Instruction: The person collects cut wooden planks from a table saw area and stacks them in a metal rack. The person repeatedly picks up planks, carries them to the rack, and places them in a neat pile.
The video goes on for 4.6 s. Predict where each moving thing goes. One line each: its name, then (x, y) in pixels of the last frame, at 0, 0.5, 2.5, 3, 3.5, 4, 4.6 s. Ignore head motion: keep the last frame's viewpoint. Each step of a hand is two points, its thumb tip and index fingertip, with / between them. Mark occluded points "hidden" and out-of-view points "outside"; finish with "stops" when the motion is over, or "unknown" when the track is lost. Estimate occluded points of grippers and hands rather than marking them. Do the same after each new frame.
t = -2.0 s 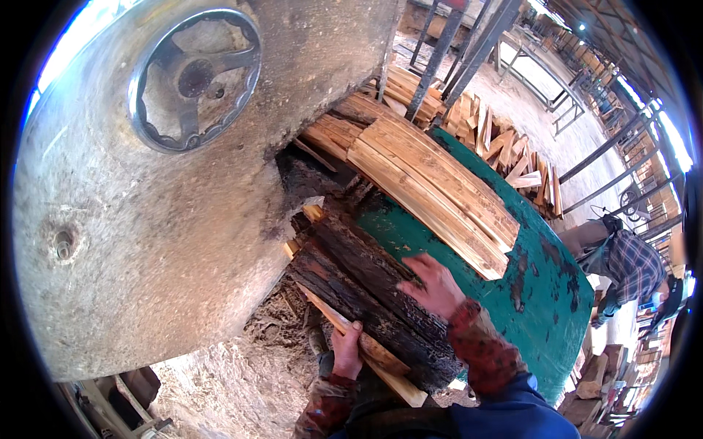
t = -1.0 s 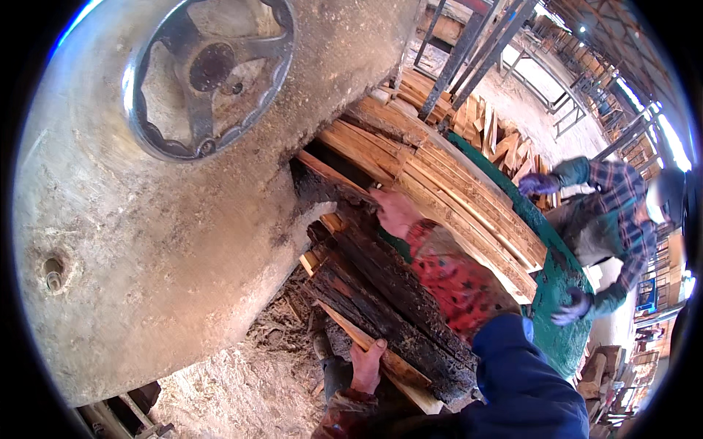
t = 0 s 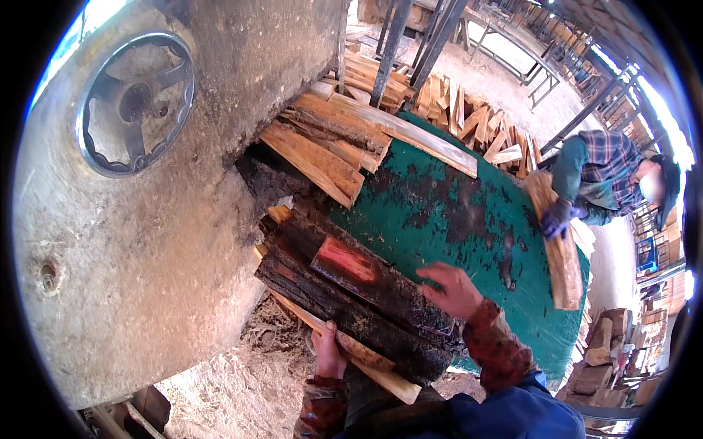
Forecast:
bundle of dark bark slabs: (351, 307) (350, 301) (358, 298) (352, 308) (345, 305) (342, 302) (343, 295)
bunch of pale bark-edged planks: (338, 132) (339, 118) (451, 197) (422, 242) (370, 285) stops
thin bark-edged plank: (312, 164) (312, 164) (312, 164) (312, 164) (312, 164) (312, 162) (354, 158)
right hand: (423, 287)/(421, 270) (376, 168)/(378, 142) (467, 249)/(476, 225) (473, 324)/(482, 282) (439, 347)/(431, 305) (344, 165)/(349, 177) (387, 188)/(395, 165)

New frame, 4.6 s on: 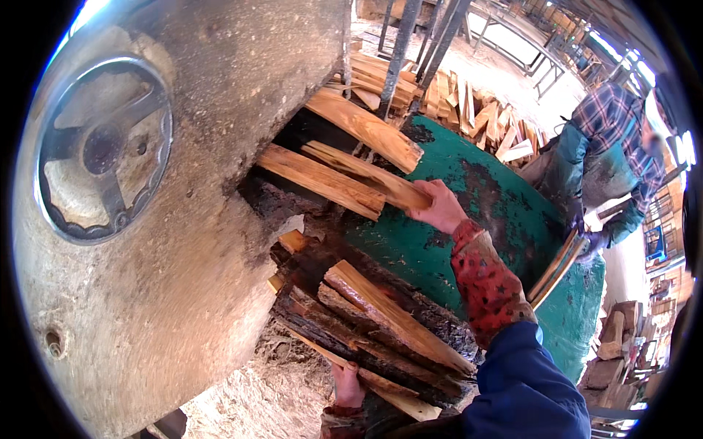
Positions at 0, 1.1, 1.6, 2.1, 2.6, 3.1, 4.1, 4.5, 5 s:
bundle of dark bark slabs: (365, 329) (395, 327) (389, 334) (391, 337) (379, 352) (372, 370) (401, 381) (432, 389) (490, 437)
bunch of pale bark-edged planks: (393, 320) (399, 310) (397, 315) (396, 316) (387, 348) (381, 372) (398, 389) (424, 398) outside
thin bark-edged plank: (368, 176) (415, 279) (408, 286) (406, 288) (417, 324) (415, 351) (423, 366) (450, 388) (490, 437)
left hand: (351, 362)/(346, 342) (345, 345)/(352, 326) (346, 351)/(348, 331) (345, 350)/(348, 334) (324, 357)/(337, 341) (325, 359)/(344, 350) (357, 382)/(373, 367) (391, 376)/(403, 372) (485, 422)/(485, 418)
right hand: (408, 212)/(415, 184) (456, 319)/(455, 293) (448, 292)/(445, 292) (436, 296)/(431, 293) (438, 344)/(433, 339) (428, 383)/(421, 369) (448, 392)/(427, 374) (465, 421)/(454, 401) outside

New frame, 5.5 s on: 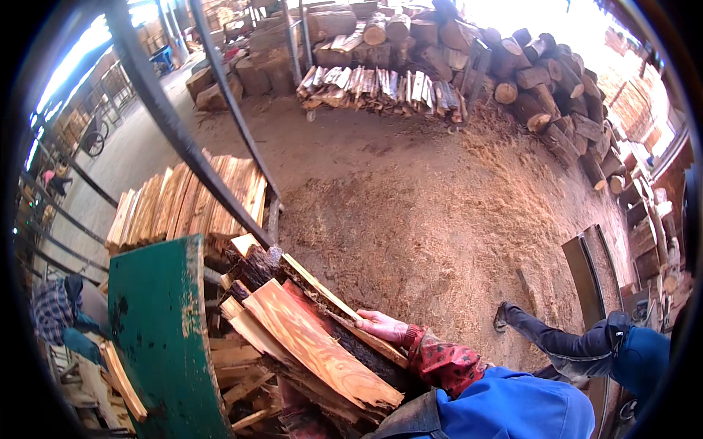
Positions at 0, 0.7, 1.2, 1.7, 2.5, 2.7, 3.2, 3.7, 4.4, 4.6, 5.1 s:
bundle of dark bark slabs: (313, 338) (319, 207) (352, 142) (370, 98) (375, 66) (380, 61) (383, 58) (390, 57) (397, 71) stops
bunch of pale bark-edged planks: (319, 346) (319, 210) (356, 143) (376, 98) (378, 64) (382, 59) (385, 56) (391, 56) (407, 69) (407, 69) (408, 76)
thin bark-edged plank: (341, 307) (349, 195) (382, 141) (395, 98) (394, 68) (398, 63) (397, 62) (402, 61) (409, 73) (411, 76) (415, 82)
left hand: (281, 365)/(293, 348) (290, 213)/(294, 208) (327, 134)/(335, 137) (353, 87)/(357, 90) (359, 55)/(366, 62) (365, 51)/(371, 59) (370, 47)/(376, 55) (379, 49)/(383, 55) (397, 67)/(389, 66) (395, 66)/(389, 63) (401, 66)/(398, 66)
right hand: (352, 325)/(347, 317) (352, 186)/(348, 194) (384, 121)/(379, 132) (398, 85)/(394, 92) (394, 56)/(391, 61) (398, 48)/(395, 55) (398, 50)/(395, 59) (402, 50)/(400, 56) (403, 70)/(410, 74) (404, 70)/(409, 72) (413, 79)/(415, 82)

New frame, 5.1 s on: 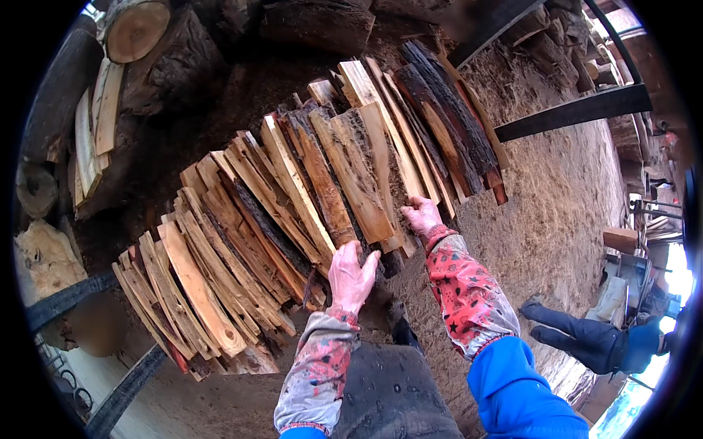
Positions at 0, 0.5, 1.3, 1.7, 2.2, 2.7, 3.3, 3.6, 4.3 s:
left hand: (376, 255)/(358, 247) (364, 325)/(354, 320) (355, 374)/(345, 370) (350, 382)/(341, 378) (352, 398)/(345, 394) (349, 407)/(341, 401) (357, 421)/(341, 413) (386, 430)/(369, 423) (481, 386)/(473, 383)
right hand: (400, 209)/(405, 202) (402, 196)/(415, 179) (355, 295)/(371, 283) (342, 305)/(357, 293) (347, 315)/(354, 306) (369, 323)/(378, 301) (410, 396)/(415, 381) (454, 405)/(456, 393) outside

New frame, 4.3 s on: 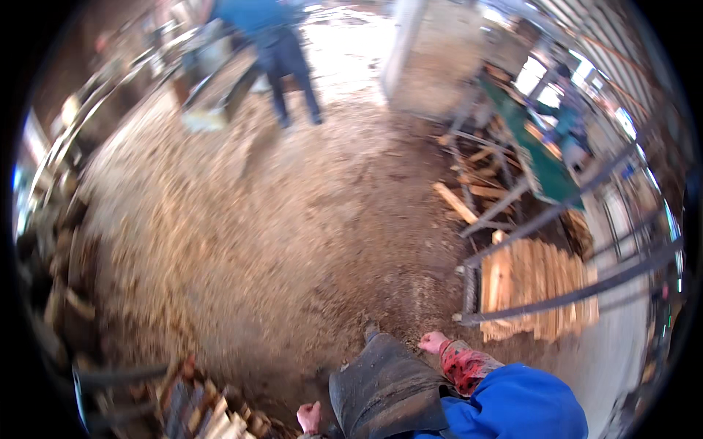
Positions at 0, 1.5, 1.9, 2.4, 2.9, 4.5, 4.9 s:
left hand: (318, 403)/(318, 409) (339, 161)/(337, 167) (374, 149)/(372, 151) (404, 121)/(402, 122) (402, 85)/(400, 86) (487, 74)/(488, 75) (476, 58)/(477, 60)
right hand: (418, 345)/(421, 345) (445, 219)/(445, 222) (462, 189)/(462, 193) (509, 118)/(514, 116) (506, 116)/(517, 119) (509, 84)/(514, 85) (502, 79)/(505, 77)

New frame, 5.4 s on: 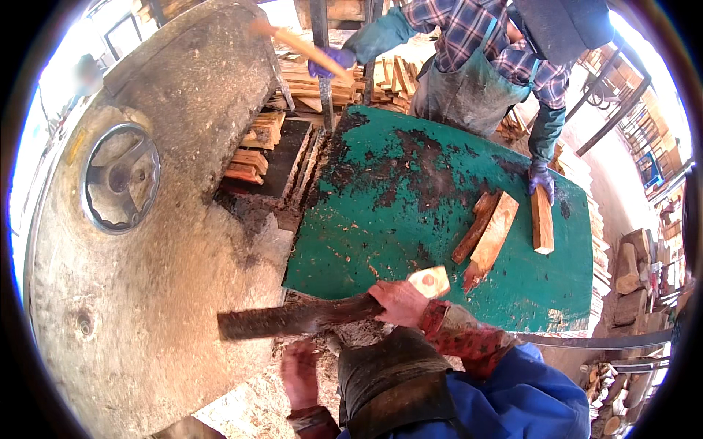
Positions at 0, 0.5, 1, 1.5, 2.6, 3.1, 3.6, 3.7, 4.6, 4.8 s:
long dark slab with pale knotted end: (335, 311) (371, 323) (426, 314) (428, 323) (381, 335) (369, 328) (326, 293) (322, 290) (311, 299) (320, 300)
pale plank with reddish tip: (491, 239) (491, 239) (491, 239) (487, 233) (418, 228) (400, 239) (376, 300) (375, 299) (341, 293) (335, 293)
left hand: (287, 355)/(295, 343) (382, 329)/(383, 323) (394, 321)/(394, 318) (398, 327)/(399, 326) (380, 331)/(383, 330) (375, 325)/(376, 325) (356, 305)/(358, 298) (358, 304)/(359, 296) (343, 313)/(364, 304) (364, 310)/(368, 304)
right hand: (376, 317)/(377, 296) (392, 343)/(396, 319) (469, 279)/(479, 268) (479, 240)/(501, 219) (452, 249)/(449, 217) (436, 260)/(427, 228) (417, 327)/(416, 291) (414, 330)/(413, 294) (371, 323)/(371, 292) (375, 324)/(371, 297)

